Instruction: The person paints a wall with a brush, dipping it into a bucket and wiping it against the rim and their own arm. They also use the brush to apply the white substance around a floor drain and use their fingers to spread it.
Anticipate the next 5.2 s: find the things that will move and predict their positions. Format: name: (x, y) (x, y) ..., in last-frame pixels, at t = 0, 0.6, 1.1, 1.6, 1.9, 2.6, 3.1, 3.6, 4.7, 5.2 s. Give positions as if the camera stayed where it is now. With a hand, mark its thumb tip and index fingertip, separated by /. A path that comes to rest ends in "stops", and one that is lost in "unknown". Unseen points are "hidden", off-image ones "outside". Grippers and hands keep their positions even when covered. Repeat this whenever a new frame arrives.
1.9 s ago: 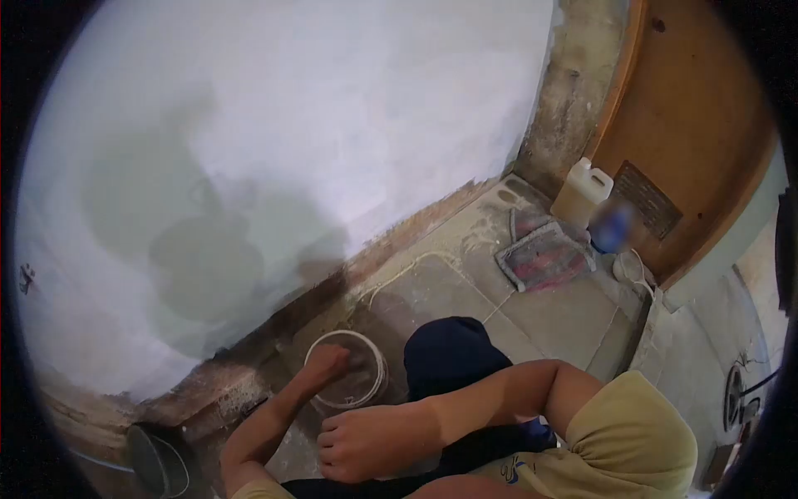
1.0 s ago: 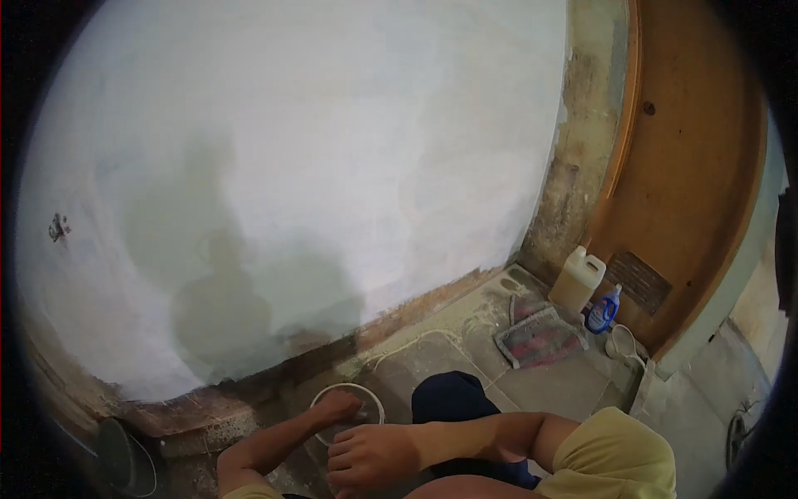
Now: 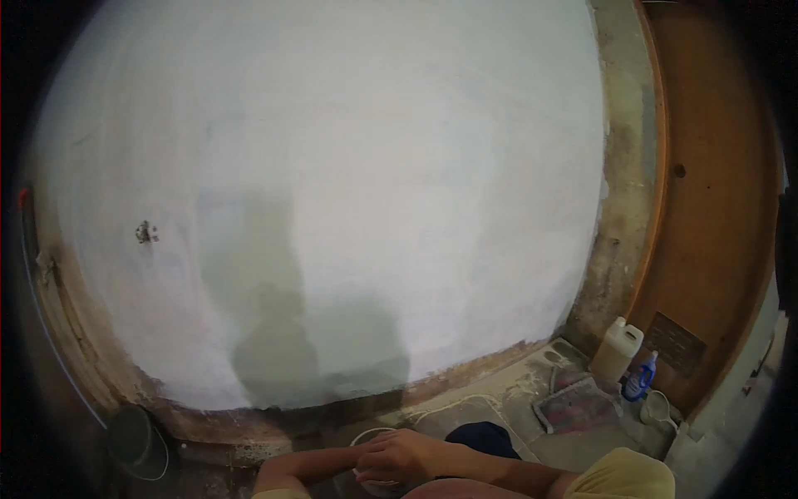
left hand: (409, 458)/(407, 458) (414, 451)/(415, 450) (404, 446)/(408, 441) (408, 455)/(408, 449) (408, 456)/(405, 454) (406, 455)/(411, 452) (401, 458)/(404, 456) (404, 455)/(405, 453) (402, 460)/(402, 457) (404, 456)/(408, 452)
right hand: (365, 479)/(364, 466) (367, 473)/(360, 461) (371, 454)/(369, 443) (376, 457)/(371, 445) (378, 457)/(370, 445) (348, 487)/(364, 468) outside/(372, 482) outside/(365, 470) (354, 485)/(336, 474) (364, 436)/(353, 421)

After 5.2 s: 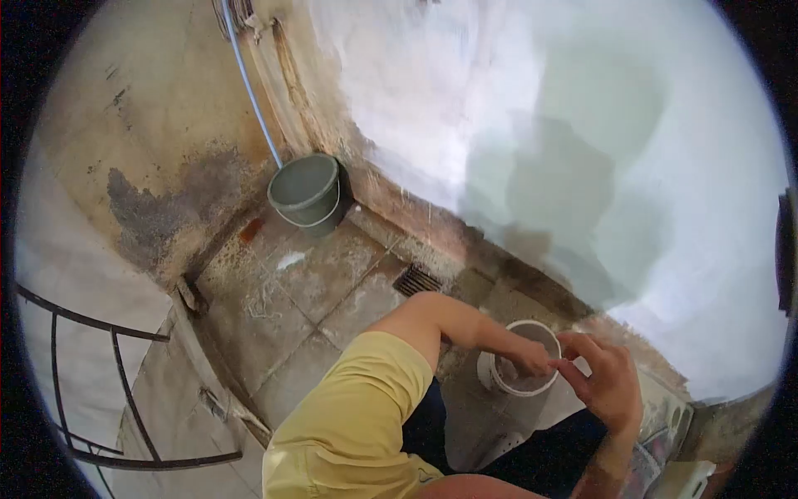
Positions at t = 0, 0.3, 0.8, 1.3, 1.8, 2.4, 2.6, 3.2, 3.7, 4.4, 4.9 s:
white paint-covered paintbrush: hidden hidden hidden hidden hidden (529, 361) (525, 349) (516, 336) (469, 251) stops
left hand: (538, 375)/(543, 374) (540, 375)/(546, 374) (529, 376)/(542, 373) (528, 372)/(533, 369) (538, 372)/(534, 368) (514, 352)/(520, 349) (504, 338)/(513, 334) (475, 331)/(495, 322) (451, 268)/(449, 264) stops
right hand: (556, 364)/(564, 340) (549, 375)/(554, 348) (539, 400)/(545, 361) (496, 440)/(494, 402) (496, 430)/(500, 416) (507, 430)/(512, 415) (514, 434)/(516, 404) (556, 405)/(570, 358) (555, 432)/(582, 407) (501, 459)/(511, 425) (502, 458)/(511, 425)

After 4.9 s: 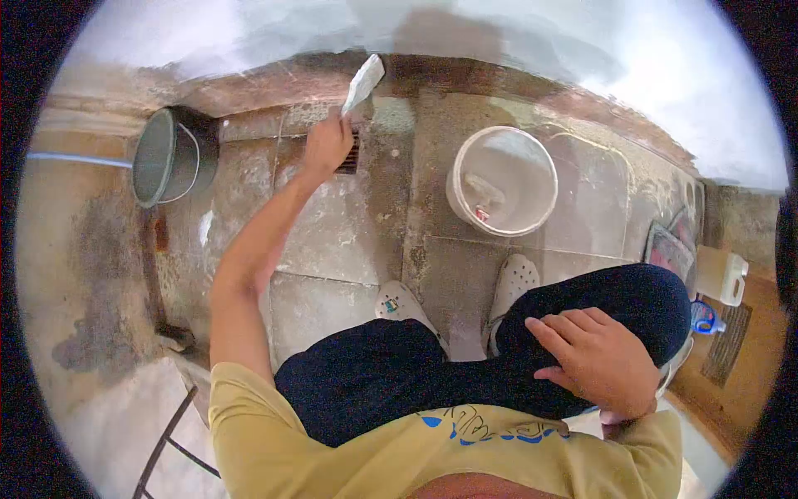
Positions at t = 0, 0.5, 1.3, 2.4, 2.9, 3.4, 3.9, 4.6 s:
white paint-covered paintbrush: (360, 86) (323, 70) (368, 75) (283, 85) (425, 77) (236, 96) (505, 159) (524, 179)
left hand: (347, 113)/(337, 115) (323, 95)/(315, 102) (365, 112)/(355, 106) (302, 106)/(299, 111) (411, 118)/(400, 104) (258, 110)/(251, 117) (463, 161)/(446, 165) (518, 196)/(508, 192)
right hand: (542, 374)/(536, 322) (534, 371)/(529, 315) (535, 368)/(528, 311) (535, 370)/(530, 313) (527, 360)/(521, 303) (528, 370)/(522, 312) (533, 375)/(521, 338) (507, 425)/(496, 402)

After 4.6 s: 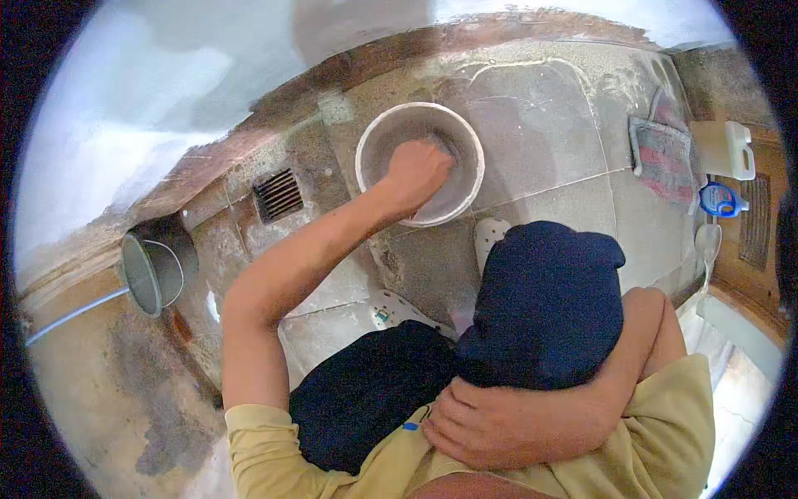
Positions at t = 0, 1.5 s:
white paint-covered paintbrush: (443, 148) (214, 175)
left hand: (443, 170)/(432, 169) (223, 200)/(224, 207)
right hand: (463, 441)/(449, 420) (470, 426)/(421, 401)

